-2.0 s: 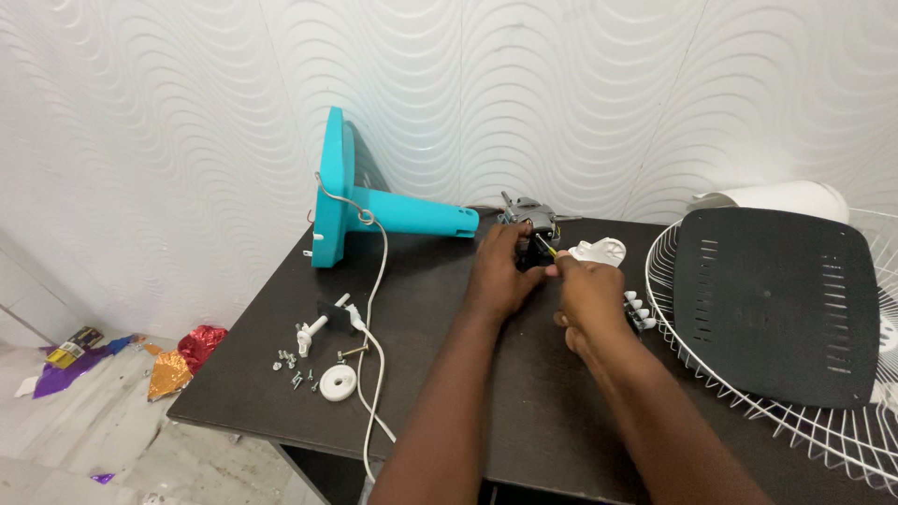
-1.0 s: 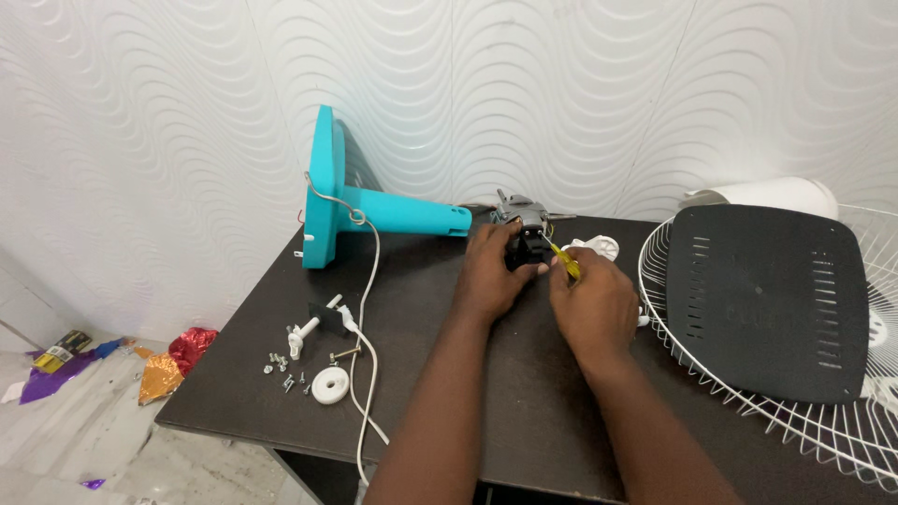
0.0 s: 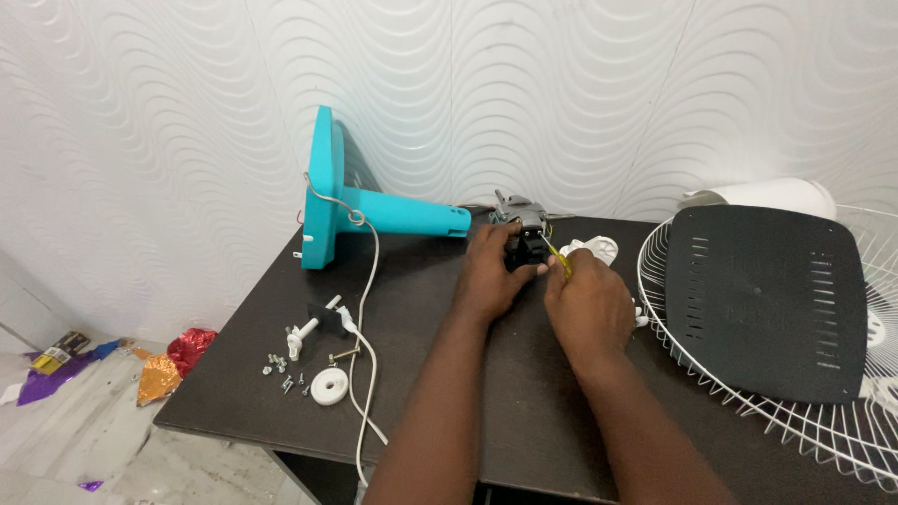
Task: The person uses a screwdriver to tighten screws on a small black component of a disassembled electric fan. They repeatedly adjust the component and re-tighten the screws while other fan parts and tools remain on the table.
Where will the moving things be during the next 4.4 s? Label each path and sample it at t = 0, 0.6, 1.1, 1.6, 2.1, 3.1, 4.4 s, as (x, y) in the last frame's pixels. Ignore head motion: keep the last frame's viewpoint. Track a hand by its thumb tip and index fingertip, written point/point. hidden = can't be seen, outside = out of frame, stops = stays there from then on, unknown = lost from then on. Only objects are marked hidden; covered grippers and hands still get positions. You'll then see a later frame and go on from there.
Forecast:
left hand: (541, 270)/(516, 226) (539, 268)/(513, 224) (537, 268)/(515, 224) (537, 268)/(513, 225) (530, 265)/(512, 221) (531, 265)/(514, 224) (534, 250)/(499, 231)
right hand: (552, 261)/(570, 273) (551, 255)/(564, 263) (548, 252)/(557, 259) (548, 243)/(552, 252) (539, 258)/(553, 253) (537, 261)/(551, 250) (558, 251)/(562, 267)

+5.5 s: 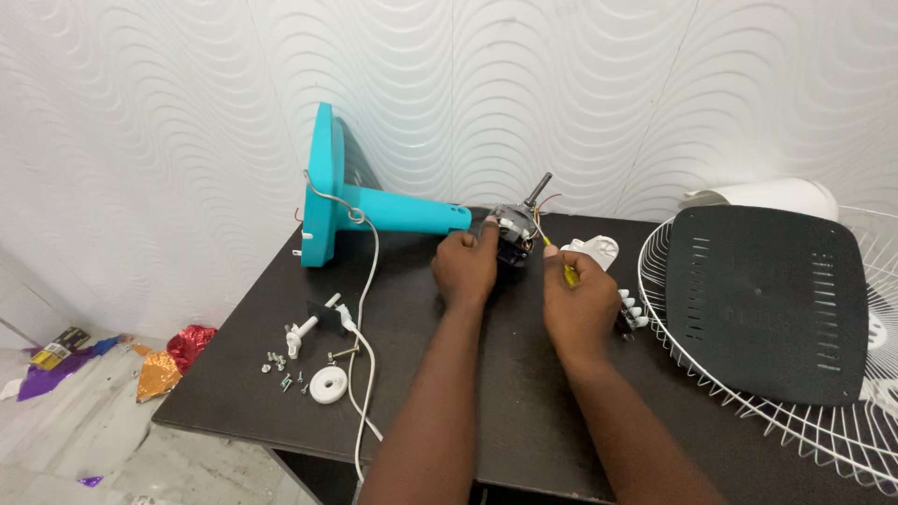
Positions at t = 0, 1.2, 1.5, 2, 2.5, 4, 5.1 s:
yellow-handled screwdriver: (557, 257) (539, 265) (542, 262) (545, 263) stops
right hand: (550, 251)/(556, 261) (537, 275)/(550, 259) (537, 275)/(552, 258) (541, 275)/(555, 260) (542, 275)/(556, 264) (541, 269)/(553, 273) (545, 262)/(560, 273)

